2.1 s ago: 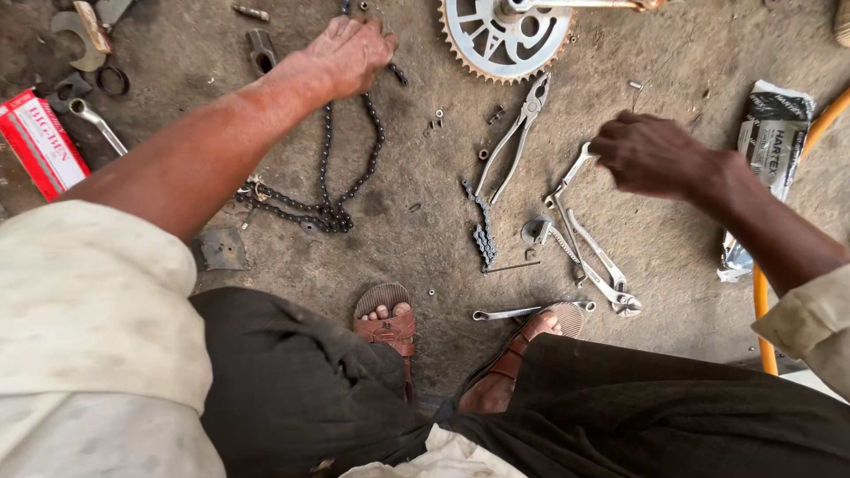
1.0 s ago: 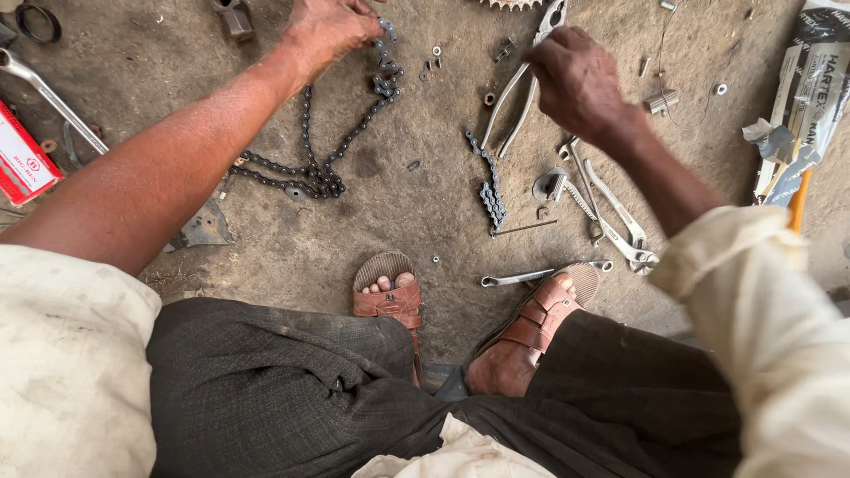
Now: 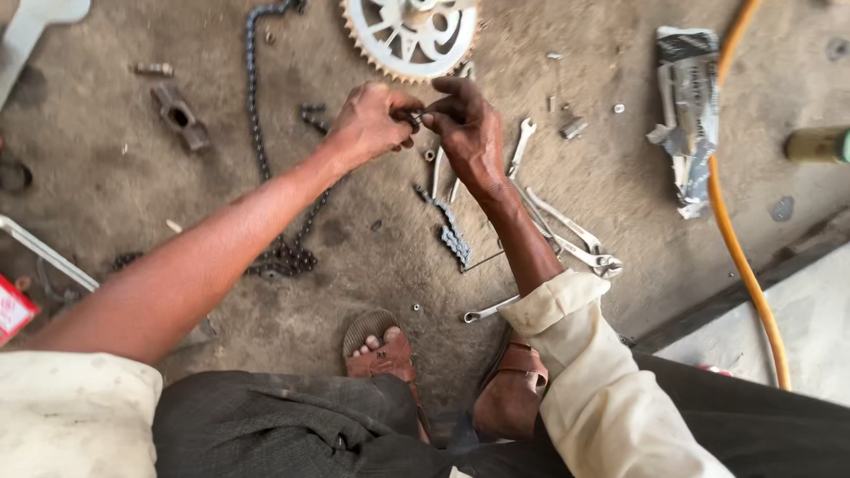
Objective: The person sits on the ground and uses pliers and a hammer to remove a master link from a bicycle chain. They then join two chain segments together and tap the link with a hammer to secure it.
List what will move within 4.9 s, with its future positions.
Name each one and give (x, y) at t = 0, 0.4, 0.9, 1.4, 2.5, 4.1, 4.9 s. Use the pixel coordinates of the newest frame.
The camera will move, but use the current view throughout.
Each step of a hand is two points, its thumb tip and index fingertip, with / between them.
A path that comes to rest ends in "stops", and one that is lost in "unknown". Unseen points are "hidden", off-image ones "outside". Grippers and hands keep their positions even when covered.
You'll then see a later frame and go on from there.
small dark chain link: (413, 118) (445, 95) (527, 34) (559, 36) outside hidden outside
steel combination pliers: (445, 170) (445, 170) (445, 170) (442, 153) (442, 16) (386, 73) (406, 74)
left hand: (414, 122)/(420, 105) (419, 58)/(419, 52) (524, 53)/(531, 27) (544, 70)/(547, 30) outside outside outside
right hand: (432, 113)/(438, 82) (565, 120)/(555, 111) (514, 173)/(517, 172) (443, 162)/(464, 121) (455, 128)/(445, 72) (406, 164)/(416, 148) (452, 221)/(396, 199)

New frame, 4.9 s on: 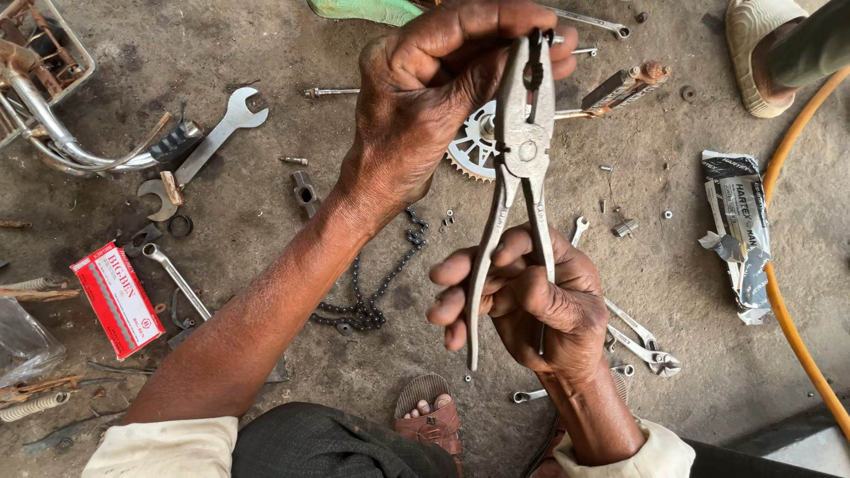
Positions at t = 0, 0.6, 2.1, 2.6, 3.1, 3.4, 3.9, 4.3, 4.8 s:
small dark chain link: (545, 36) (488, 81) (482, 95) (450, 182) (416, 226) (416, 221) (422, 218) (435, 209) (455, 200)
steel combination pliers: hidden hidden (433, 263) (427, 304) (399, 333) (377, 327) (378, 333) (385, 326) (380, 325)
left hand: (506, 60)/(526, 32) (487, 145)/(518, 79) (443, 103)/(491, 90) (447, 239)/(456, 191) (428, 286)/(423, 235) (352, 256)/(426, 225) (451, 259)/(421, 245) (458, 218)/(424, 233) (478, 207)/(448, 215)
right hand: (540, 275)/(497, 258) (502, 285)/(502, 269) (522, 261)/(499, 286) (472, 349)/(447, 326) (454, 369)/(438, 364) (457, 369)/(436, 365) (434, 397)/(428, 385) (442, 375)/(436, 361) (446, 358)/(446, 344)

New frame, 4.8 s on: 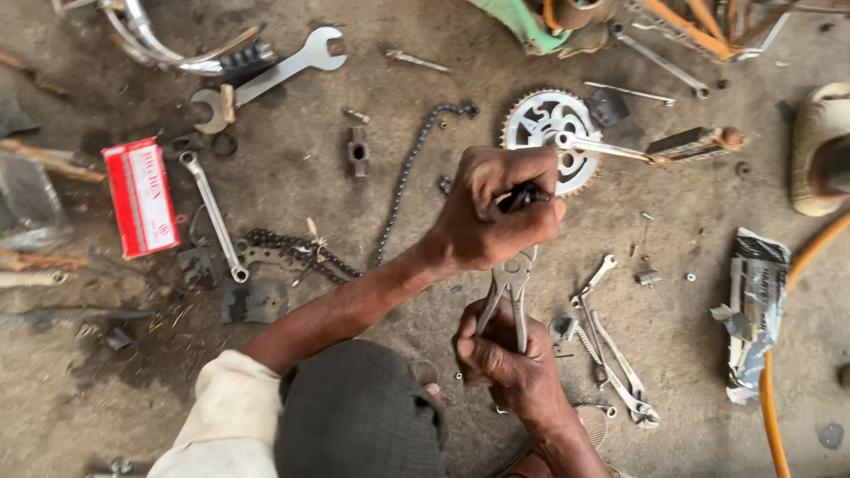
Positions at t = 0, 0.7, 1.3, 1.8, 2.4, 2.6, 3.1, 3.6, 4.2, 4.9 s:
small dark chain link: (527, 194) (521, 161) (524, 152) (512, 87) outside outside (577, 29) (580, 47) hidden hidden
steel combination pliers: (511, 281) (503, 258) (498, 257) (471, 222) (572, 140) (601, 115) (592, 133) (565, 149) (469, 193) (617, 114)
left hand: (555, 206)/(521, 206) (509, 178)/(521, 153) (504, 166)/(513, 137) (488, 89)/(497, 75) outside outside (592, 27)/(603, 0) (603, 48)/(604, 28) outside outside
right hand: (466, 344)/(467, 331) (481, 342)/(457, 320) (478, 323)/(448, 291) (484, 289)/(451, 275) (548, 205)/(560, 170) (570, 171)/(593, 135) (571, 176)/(604, 173) (548, 186)/(556, 199) (449, 247)/(437, 259) (603, 232)/(569, 170)

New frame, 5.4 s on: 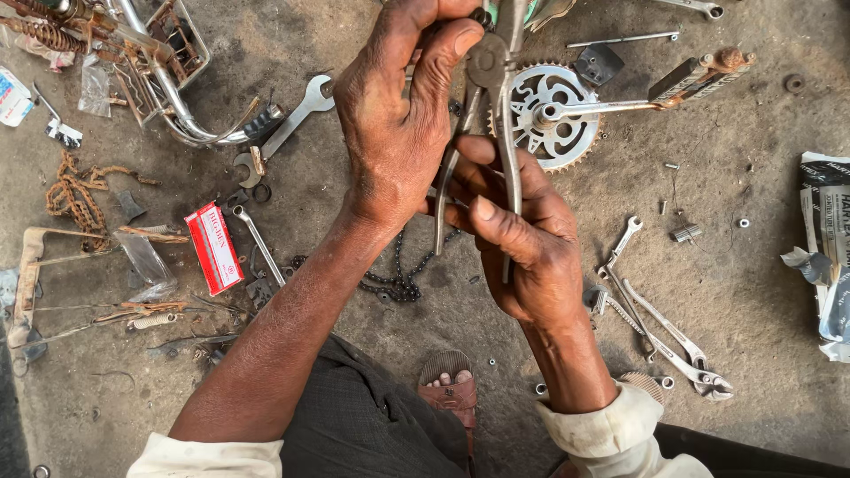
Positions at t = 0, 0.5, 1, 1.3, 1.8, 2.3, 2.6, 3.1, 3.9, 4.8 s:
small dark chain link: (482, 19) (475, 23) (503, 45) (538, 43) hidden hidden hidden hidden hidden hidden
steel combination pliers: (486, 90) (482, 93) (501, 100) (532, 96) (494, 91) (541, 55) (575, 60) (540, 28) (630, 129) (576, 2)
left hand: (464, 42)/(463, 21) (459, 48)/(455, 22) (500, 63)/(492, 18) (457, 59)/(503, 64) (538, 139)/(560, 142) (574, 153)/(539, 144) (584, 158)/(545, 148) (499, 118)/(496, 93) (551, 249)/(555, 252) (576, 104)/(559, 72)
right hand: (480, 206)/(469, 147) (479, 200)/(465, 154) (492, 187)/(480, 179) (547, 181)/(508, 198) (564, 163)/(491, 130) (514, 151)/(527, 138) (505, 159)/(520, 141) (537, 140)/(542, 95) (570, 158)/(538, 163) (499, 27)/(550, 19)

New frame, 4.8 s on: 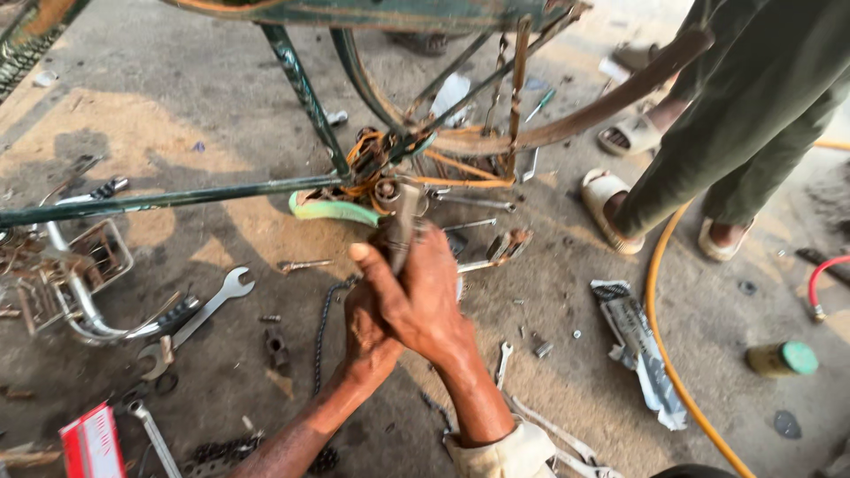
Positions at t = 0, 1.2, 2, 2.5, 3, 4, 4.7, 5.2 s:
small dark chain link: hidden hidden (343, 265) (366, 396) (375, 431) hidden hidden (444, 333)
steel combination pliers: (401, 232) (309, 237) (312, 271) (339, 391) (316, 427) (376, 359) (395, 323) (345, 370)
broad shiny steel pliers: hidden (458, 294) (425, 256) (512, 364) (484, 430) (530, 399) (549, 392) (524, 343)
left hand: (420, 282)/(407, 264) (313, 248)/(298, 245) (284, 262)/(272, 262) (287, 329)/(259, 306) (284, 334)/(245, 324) (315, 308)/(277, 263) (327, 274)/(320, 225) (331, 291)/(323, 241)
right hand: (354, 253)/(385, 244) (475, 283)/(464, 279) (459, 269)/(459, 250) (535, 384)/(529, 323) (529, 446)/(511, 391) (567, 406)/(560, 371) (562, 413)/(550, 385) (578, 350)/(577, 322)

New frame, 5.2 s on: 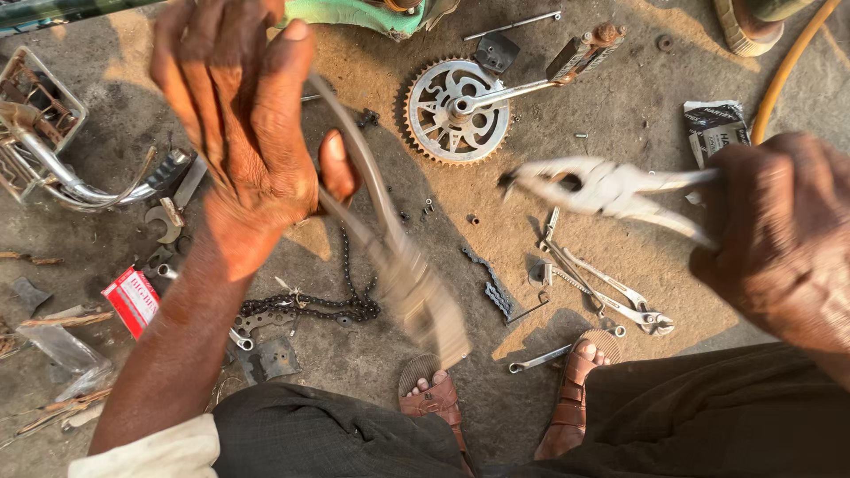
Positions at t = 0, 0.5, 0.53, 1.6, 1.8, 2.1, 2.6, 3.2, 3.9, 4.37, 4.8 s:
small dark chain link: (507, 181) (545, 190) (545, 189) (485, 140) (491, 141) (504, 139) (500, 177) (627, 161) (659, 182) (684, 197) (568, 212)
steel combination pliers: (385, 246) (458, 255) (459, 242) (448, 265) stops
broad shiny steel pliers: (624, 193) (684, 196) (684, 195) (610, 166) (611, 167) (615, 172) (561, 222) (536, 173) (525, 202) (538, 177) (458, 182)
left hand: (349, 136)/(319, 48) (453, 222)/(459, 198) (449, 222)/(460, 198) (474, 164)/(475, 115) (479, 161)/(484, 116) (498, 163)/(497, 114) (649, 287)/(675, 211) (567, 137)/(529, 170) (525, 172)/(499, 162) (487, 166)/(468, 136) (402, 129)/(373, 134)
right hand: (707, 200)/(730, 163) (737, 222)/(788, 146) (738, 221)/(788, 144) (658, 220)/(696, 173) (664, 230)/(689, 172) (653, 236)/(698, 195) (606, 273)/(588, 216) (559, 233)/(551, 178) (607, 250)/(608, 204) (619, 224)/(619, 175) (562, 230)/(541, 152)

